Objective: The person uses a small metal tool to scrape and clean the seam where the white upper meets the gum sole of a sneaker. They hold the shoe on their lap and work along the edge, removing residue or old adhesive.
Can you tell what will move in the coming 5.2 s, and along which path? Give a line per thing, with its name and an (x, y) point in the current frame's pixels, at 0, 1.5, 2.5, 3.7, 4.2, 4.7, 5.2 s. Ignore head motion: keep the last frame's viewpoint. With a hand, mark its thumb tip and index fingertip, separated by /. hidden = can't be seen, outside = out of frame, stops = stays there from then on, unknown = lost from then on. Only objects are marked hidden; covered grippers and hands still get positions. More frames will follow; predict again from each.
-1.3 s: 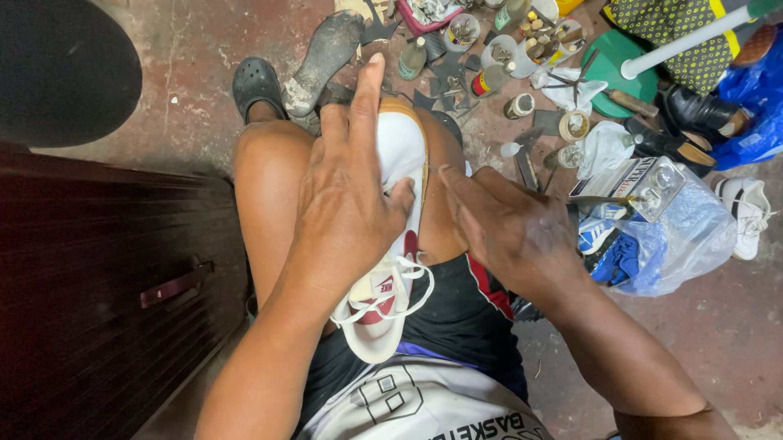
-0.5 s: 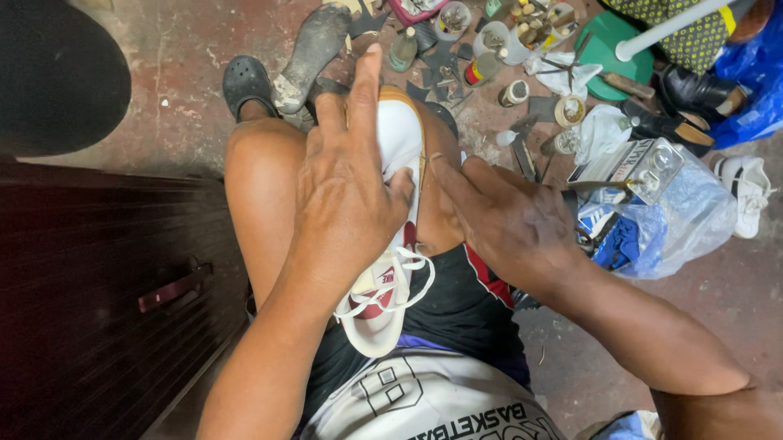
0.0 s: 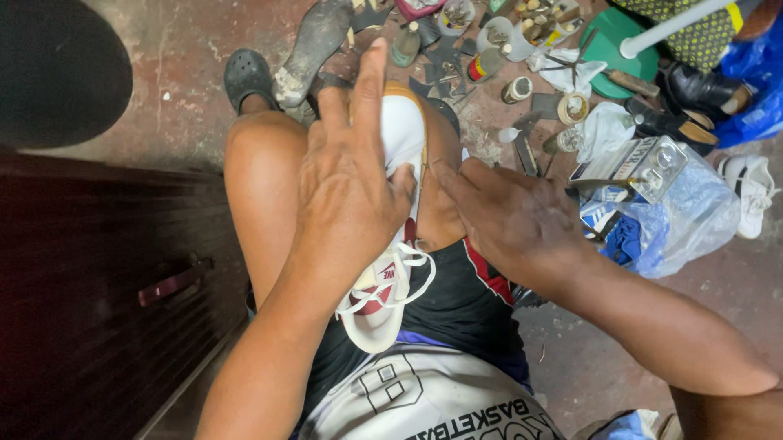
small metal scraping tool: (429, 165) (434, 151) (432, 143) (426, 144) (427, 151) (430, 147) (430, 159)
left hand: (406, 169)/(371, 38) (403, 171)/(367, 37) (418, 168)/(349, 40) (411, 163)/(359, 46) (409, 164)/(362, 46) (413, 160)/(367, 43) (411, 162)/(369, 42)
right hand: (470, 222)/(442, 167) (473, 207)/(448, 150) (475, 206)/(447, 141) (468, 204)/(430, 148) (470, 213)/(440, 148) (479, 213)/(451, 162) (477, 212)/(443, 160)

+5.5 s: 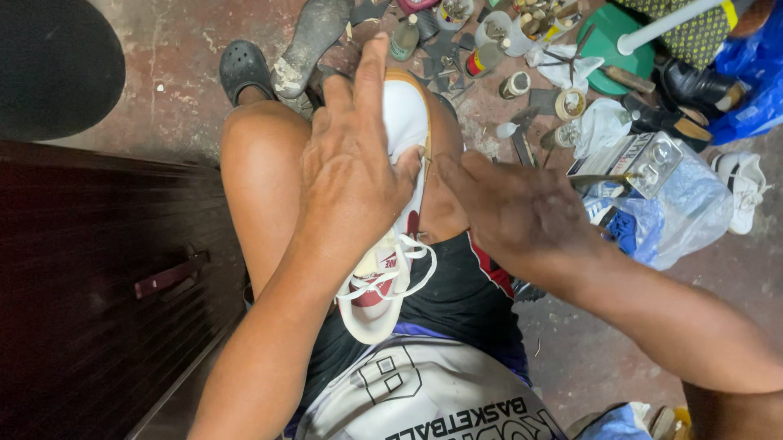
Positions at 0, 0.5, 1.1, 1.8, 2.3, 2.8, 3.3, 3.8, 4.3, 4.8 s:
small metal scraping tool: (432, 160) (435, 164) (439, 149) (437, 158) (439, 160) (449, 163) (430, 158) (431, 170) (435, 170) (439, 172)
left hand: (416, 155)/(373, 32) (415, 154)/(374, 28) (419, 151)/(377, 28) (420, 154)/(384, 31) (420, 156)/(382, 29) (412, 185)/(340, 28) (403, 179)/(362, 34) (408, 173)/(381, 28) (412, 166)/(397, 34) (411, 165)/(403, 31)
right hand: (480, 200)/(446, 152) (481, 217)/(445, 157) (488, 203)/(459, 148) (496, 217)/(463, 169) (484, 212)/(446, 157) (497, 213)/(469, 160) (481, 212)/(448, 159) (478, 208)/(449, 167) (479, 214)/(446, 169) (483, 211)/(453, 169)

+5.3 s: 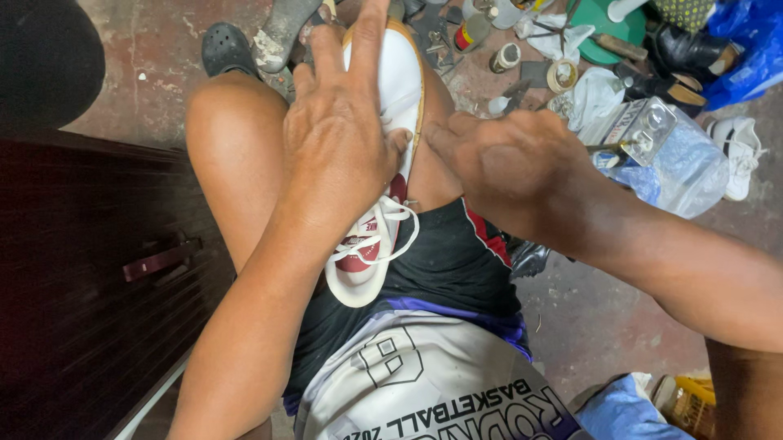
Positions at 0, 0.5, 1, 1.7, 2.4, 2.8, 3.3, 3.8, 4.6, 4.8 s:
small metal scraping tool: (422, 134) (423, 135) (421, 140) (422, 145) (425, 136) (423, 144) (424, 144) (423, 143) (421, 151) (424, 143)
right hand: (471, 170)/(436, 136) (465, 169)/(436, 137) (479, 175)/(438, 138) (472, 176)/(431, 138) (484, 184)/(443, 143) (476, 185)/(440, 137) (472, 186)/(435, 135) (472, 188)/(437, 141) (469, 191)/(431, 142) (481, 187)/(438, 137)

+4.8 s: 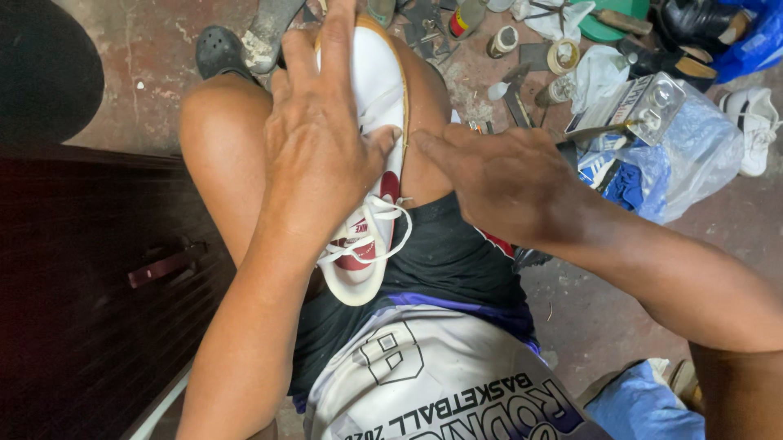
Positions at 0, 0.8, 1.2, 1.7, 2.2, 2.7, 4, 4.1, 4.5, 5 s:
white sneaker with red swoosh and gum sole: (380, 175) (380, 178) (378, 176) (379, 175) (373, 173) (376, 174) (364, 171) (366, 175) (372, 163) (372, 163)
small metal scraping tool: (411, 138) (407, 140) (407, 140) (409, 136) (411, 143) (404, 135) (471, 136) (473, 133) (481, 153) (469, 162)
left hand: (388, 135)/outside (384, 137)/outside (385, 137)/outside (387, 136)/outside (391, 136)/outside (391, 131)/outside (387, 148)/outside (390, 149)/outside (410, 141)/(370, 41) (353, 116)/(352, 109)
right hand: (471, 180)/(426, 131) (457, 177)/(416, 134) (460, 175)/(418, 141) (462, 173)/(422, 134) (449, 163)/(411, 140) (443, 158)/(403, 134) (477, 135)/(497, 154) (473, 134)/(492, 161) (466, 155)/(457, 163) (456, 168)/(444, 160)

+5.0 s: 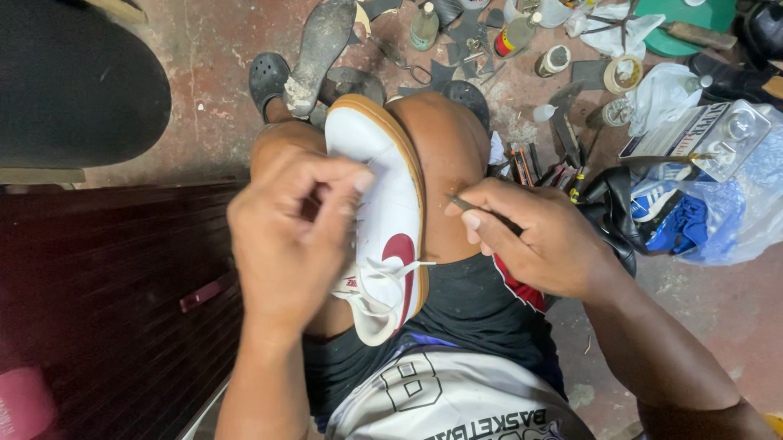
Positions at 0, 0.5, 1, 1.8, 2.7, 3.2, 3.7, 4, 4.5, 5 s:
white sneaker with red swoosh and gum sole: (379, 218) (379, 218) (369, 233) (357, 250) (371, 248) (379, 247) (378, 246) (377, 245) (377, 245) (370, 242)
small metal scraping tool: (482, 213) (477, 192) (469, 184) (430, 200) (417, 196) (413, 178) (412, 177) (410, 173) (409, 177) (416, 197)
left hand: (356, 180)/(355, 175) (358, 190)/(276, 118) (400, 202)/(317, 97) (367, 194)/(292, 76) (376, 183)/(323, 70) (386, 184)/(330, 70) (382, 182)/(327, 69) (382, 181)/(326, 71) (382, 180)/(325, 69) (382, 182)/(320, 67)
right hand: (468, 220)/(457, 208) (476, 200)/(457, 193) (471, 201)/(465, 175) (443, 208)/(426, 177) (438, 218)/(419, 184) (438, 207)/(420, 174) (442, 210)/(418, 173) (452, 215)/(418, 174) (447, 219)/(414, 182) (455, 238)/(425, 198)

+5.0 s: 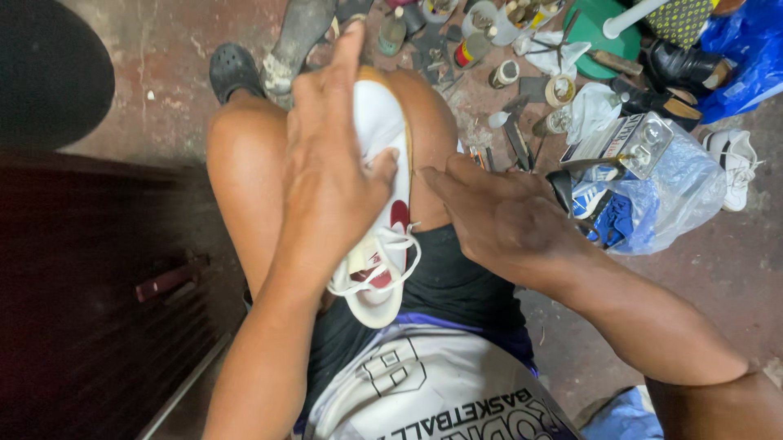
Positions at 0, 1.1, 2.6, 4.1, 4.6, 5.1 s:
white sneaker with red swoosh and gum sole: (384, 208) (402, 202) (408, 204) (410, 211) stops
small metal scraping tool: (421, 171) (429, 128) (428, 131) (438, 153) (439, 141) (441, 163)
left hand: (388, 156)/(351, 24) (406, 160)/(345, 33) (400, 157)/(349, 33) (408, 157)/(367, 34) stops
right hand: (458, 212)/(431, 171) (422, 137)/(435, 132) (456, 173)/(440, 115) (478, 206)/(453, 146) (479, 195)/(454, 145) (481, 213)/(455, 158)

